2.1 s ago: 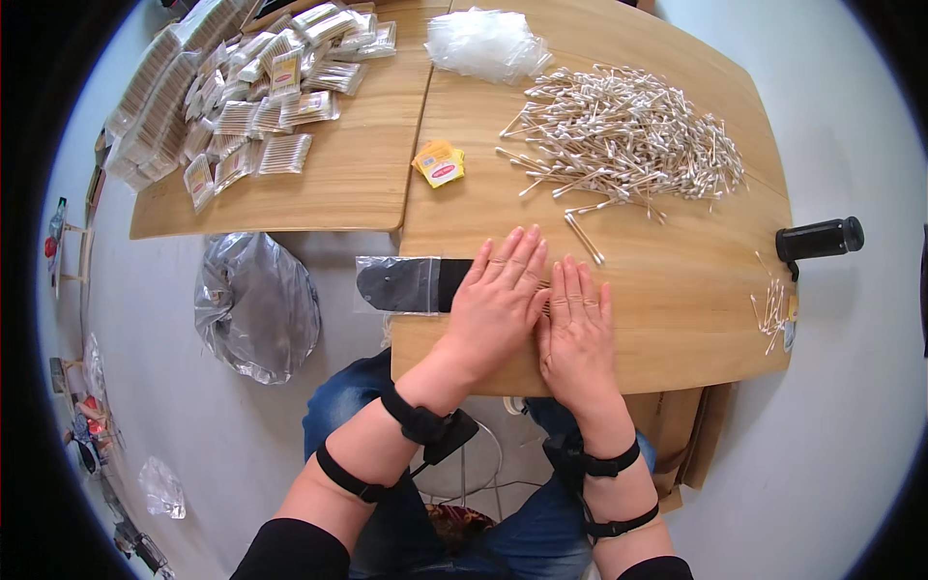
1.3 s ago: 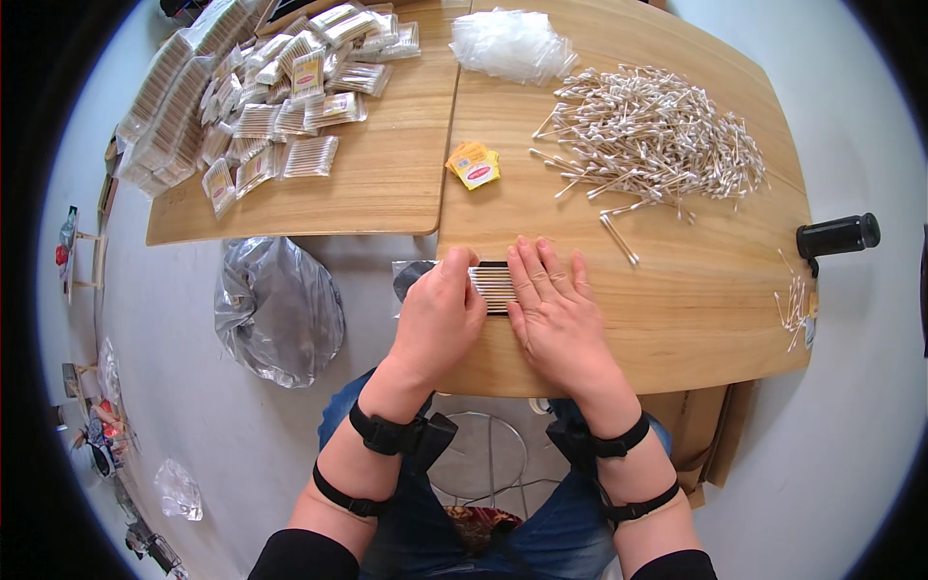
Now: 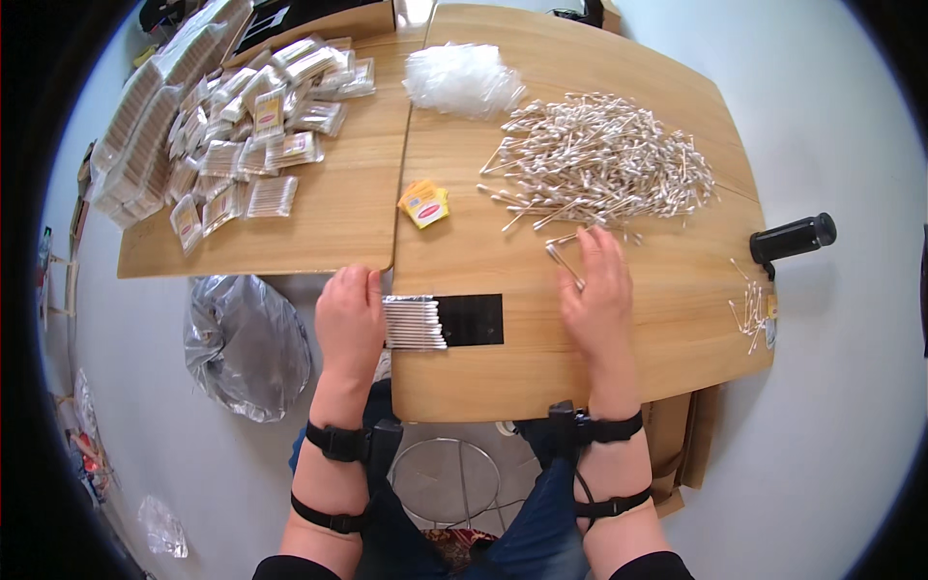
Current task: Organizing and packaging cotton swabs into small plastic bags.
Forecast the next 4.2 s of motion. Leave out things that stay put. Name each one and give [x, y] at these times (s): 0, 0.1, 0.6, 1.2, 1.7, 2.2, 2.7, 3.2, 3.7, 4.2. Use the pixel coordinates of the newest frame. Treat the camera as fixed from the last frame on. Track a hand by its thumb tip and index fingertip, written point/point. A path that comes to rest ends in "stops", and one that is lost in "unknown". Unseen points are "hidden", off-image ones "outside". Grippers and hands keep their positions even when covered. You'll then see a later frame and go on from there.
row of cotton swabs: hidden hidden [523, 294] [525, 314] [525, 317] [529, 317] stops
left hand: [380, 274]/[373, 281] [391, 268]/[385, 270] [495, 295]/[502, 272] [510, 308]/[521, 300] [491, 290]/[504, 284] [509, 278]/[519, 243] [520, 303]/[527, 286] [504, 283]/[509, 266] [496, 279]/[492, 259] [498, 284]/[507, 261]
right hand: [536, 281]/[565, 234] [573, 265]/[594, 225] [543, 301]/[548, 277] [547, 299]/[553, 287] [562, 299]/[567, 296] [566, 301]/[555, 300] [572, 289]/[569, 281] [562, 289]/[565, 288] [564, 285]/[560, 279] [571, 285]/[558, 275]

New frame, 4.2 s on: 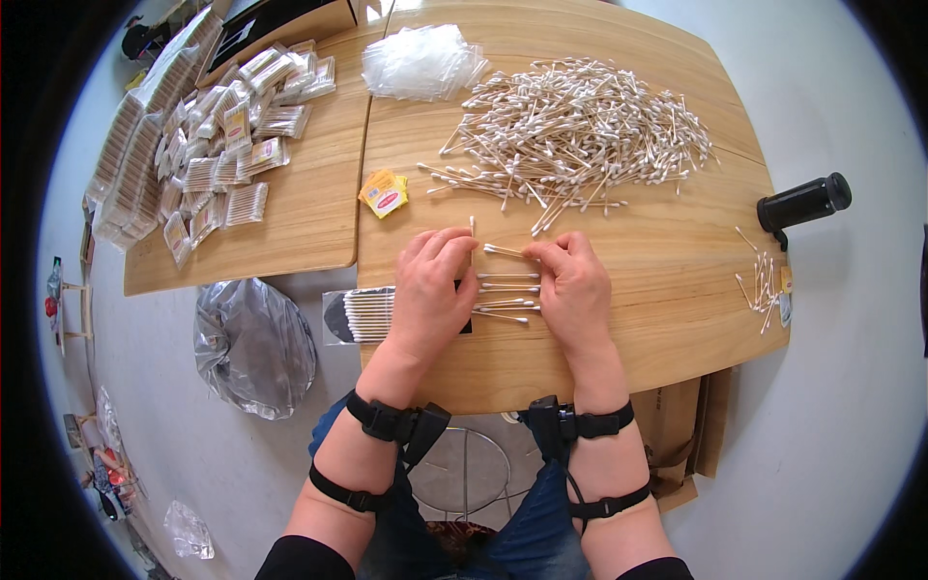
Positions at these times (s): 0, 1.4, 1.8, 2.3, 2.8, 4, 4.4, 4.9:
left hand: [466, 268]/[471, 244] [472, 278]/[493, 245] [492, 277]/[492, 262] [490, 277]/[483, 269] [482, 273]/[477, 269] [439, 261]/[465, 229] [523, 344]/[513, 276] [520, 334]/[513, 273]
right hand: [548, 264]/[531, 254] [543, 266]/[542, 260] [538, 274]/[541, 268] [562, 264]/[563, 263] [704, 271]/[692, 264] [564, 267]/[537, 243] [622, 254]/[589, 234] [587, 240]/[600, 203]

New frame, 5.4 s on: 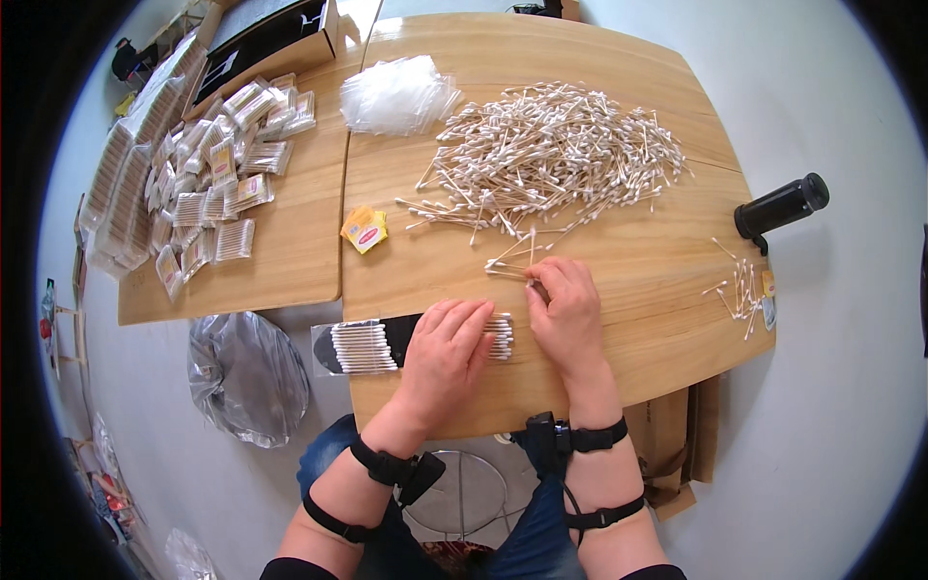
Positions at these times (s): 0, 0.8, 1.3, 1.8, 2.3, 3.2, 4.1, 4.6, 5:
left hand: [488, 336]/[491, 304] [488, 312]/[488, 288] [476, 301]/[478, 280] [482, 310]/[483, 293] [497, 311]/[487, 299] [476, 297]/[476, 290] [483, 296]/[487, 284] [468, 291]/[472, 282] [464, 301]/[459, 290]
right hand: [534, 288]/[536, 272] [527, 293]/[533, 289] [529, 299]/[524, 288] [623, 270]/[613, 259] [553, 280]/[553, 263] [619, 264]/[616, 261] [511, 293]/[517, 284] [528, 284]/[520, 279] [524, 299]/[516, 288]

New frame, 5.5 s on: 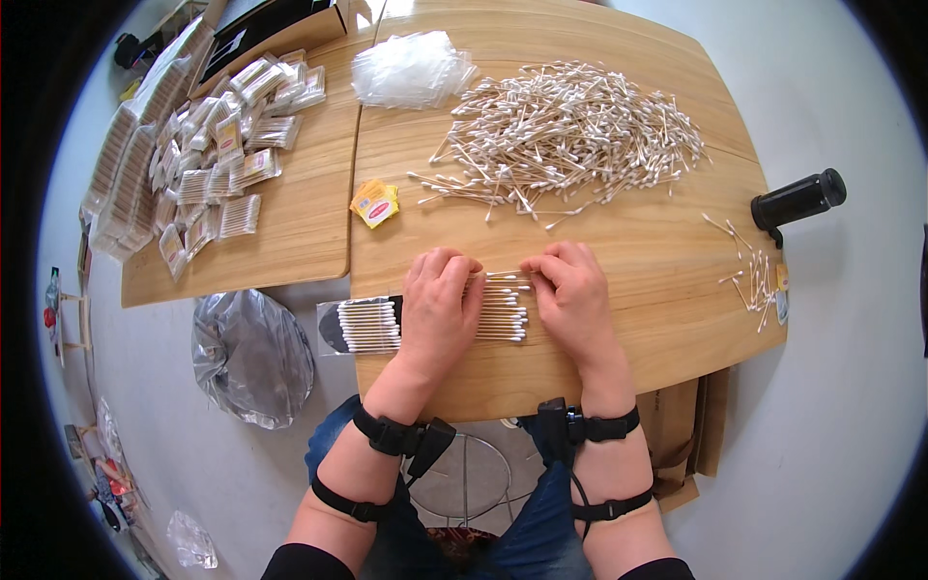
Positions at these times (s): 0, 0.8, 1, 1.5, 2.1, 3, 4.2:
yellow paper label: [377, 204] [377, 204] [377, 204] [377, 204] [377, 204] [385, 204] [500, 272]
left hand: [479, 280]/[473, 270] [439, 261]/[471, 232] [451, 267]/[478, 243] [437, 279]/[472, 244] [502, 304]/[486, 250] [397, 229]/[383, 205] [426, 338]/[379, 285]
right hand: [536, 275]/[529, 269] [522, 262]/[502, 241] [534, 262]/[509, 241] [521, 286]/[505, 252] [566, 280]/[541, 280] [535, 261]/[524, 278] [516, 269]/[510, 265]

